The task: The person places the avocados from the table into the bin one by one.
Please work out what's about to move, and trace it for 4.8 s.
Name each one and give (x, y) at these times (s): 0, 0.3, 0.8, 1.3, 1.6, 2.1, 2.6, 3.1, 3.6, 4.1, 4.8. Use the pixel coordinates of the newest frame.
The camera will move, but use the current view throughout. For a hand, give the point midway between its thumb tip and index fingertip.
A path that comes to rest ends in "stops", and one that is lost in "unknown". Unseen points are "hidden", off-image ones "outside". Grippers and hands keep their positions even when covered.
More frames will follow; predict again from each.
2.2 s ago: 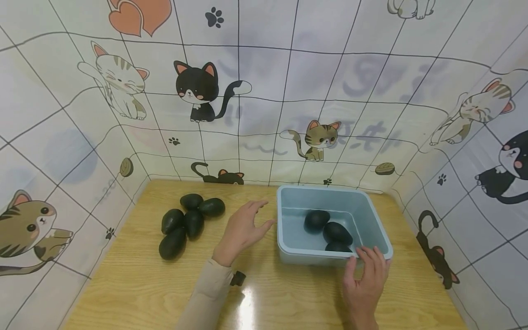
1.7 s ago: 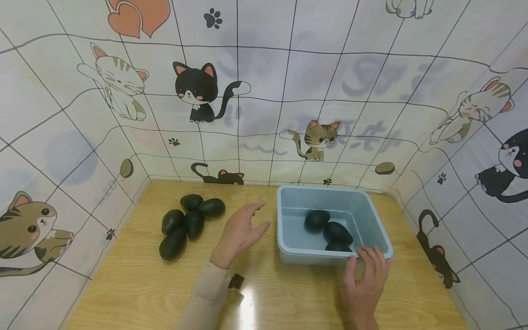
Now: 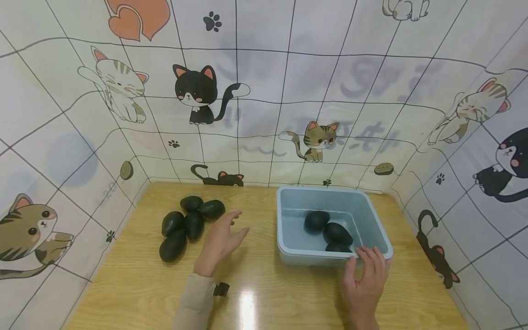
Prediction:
dark green avocado: (172, 246) (172, 246) (172, 246) (172, 246) (172, 246) (172, 246) (175, 240) (178, 235) (175, 237) (172, 240) (174, 244)
left hand: (249, 220) (245, 220) (239, 220) (229, 221) (223, 222) (210, 222) (202, 223) (193, 223) (187, 227) (183, 231) (185, 238)

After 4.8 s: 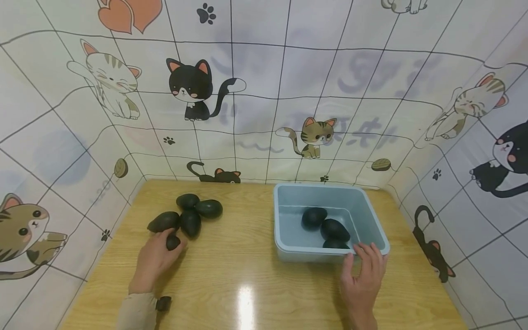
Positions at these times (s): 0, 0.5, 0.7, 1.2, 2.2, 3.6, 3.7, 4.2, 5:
dark green avocado: (170, 243) (169, 243) (169, 243) (169, 243) (172, 237) (179, 232) (179, 232) (181, 230) (194, 225)
left hand: (182, 236) (181, 238) (181, 238) (180, 237) (185, 230) (191, 224) (191, 224) (193, 223) (207, 217)

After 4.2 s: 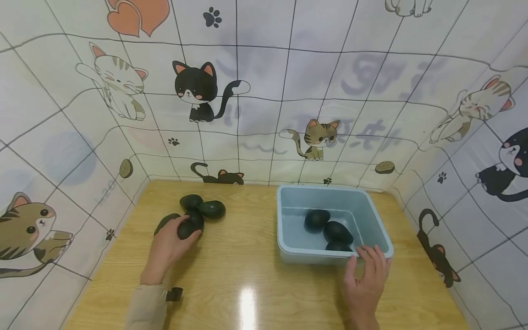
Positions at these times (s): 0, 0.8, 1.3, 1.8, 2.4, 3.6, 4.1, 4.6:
dark green avocado: (185, 230) (197, 226) (210, 223) (215, 220) (218, 220) (236, 216) (243, 213) (249, 208)
left hand: (196, 223) (210, 218) (223, 216) (228, 214) (232, 213) (250, 209) (257, 208) (263, 202)

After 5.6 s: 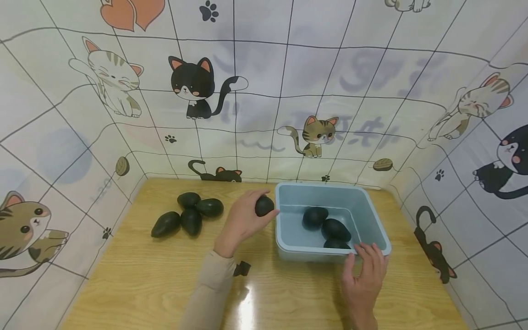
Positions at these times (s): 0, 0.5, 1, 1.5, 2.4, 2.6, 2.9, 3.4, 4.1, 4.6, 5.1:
dark green avocado: (262, 206) (270, 209) (278, 211) (283, 212) (298, 216) (301, 218) (307, 219) (313, 223) (300, 235) (297, 227) (297, 227)
left hand: (277, 201) (285, 203) (293, 206) (299, 209) (314, 212) (317, 214) (322, 216) (329, 222) (316, 218) (298, 215) (288, 214)

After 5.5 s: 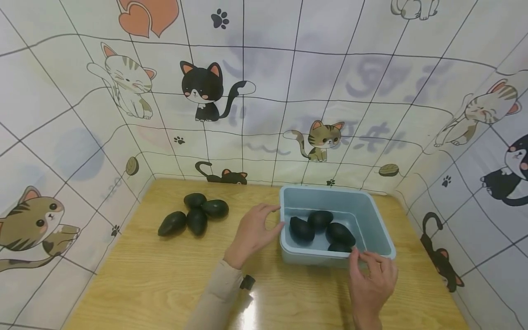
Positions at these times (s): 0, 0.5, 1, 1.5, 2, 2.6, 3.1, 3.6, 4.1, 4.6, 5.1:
left hand: (286, 215) (280, 216) (276, 219) (271, 221) (265, 221) (256, 220) (244, 219) (234, 218) (222, 217) (215, 216) (209, 216)

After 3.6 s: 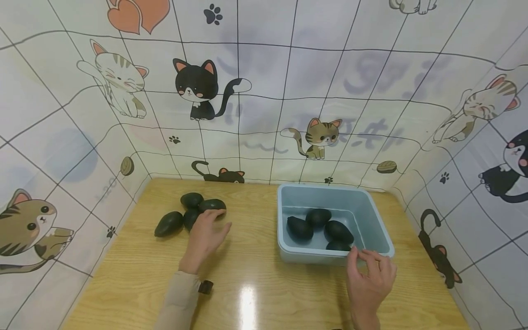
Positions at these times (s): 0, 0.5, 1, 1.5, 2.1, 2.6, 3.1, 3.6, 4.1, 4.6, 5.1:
dark green avocado: (192, 220) (192, 220) (192, 220) (196, 220) (200, 225) (201, 225) (202, 224) (204, 223) (206, 221) (209, 218) (211, 217)
left hand: (231, 218) (219, 217) (212, 216) (206, 216) (210, 222) (211, 222) (212, 220) (214, 219) (216, 217) (219, 215) (221, 213)

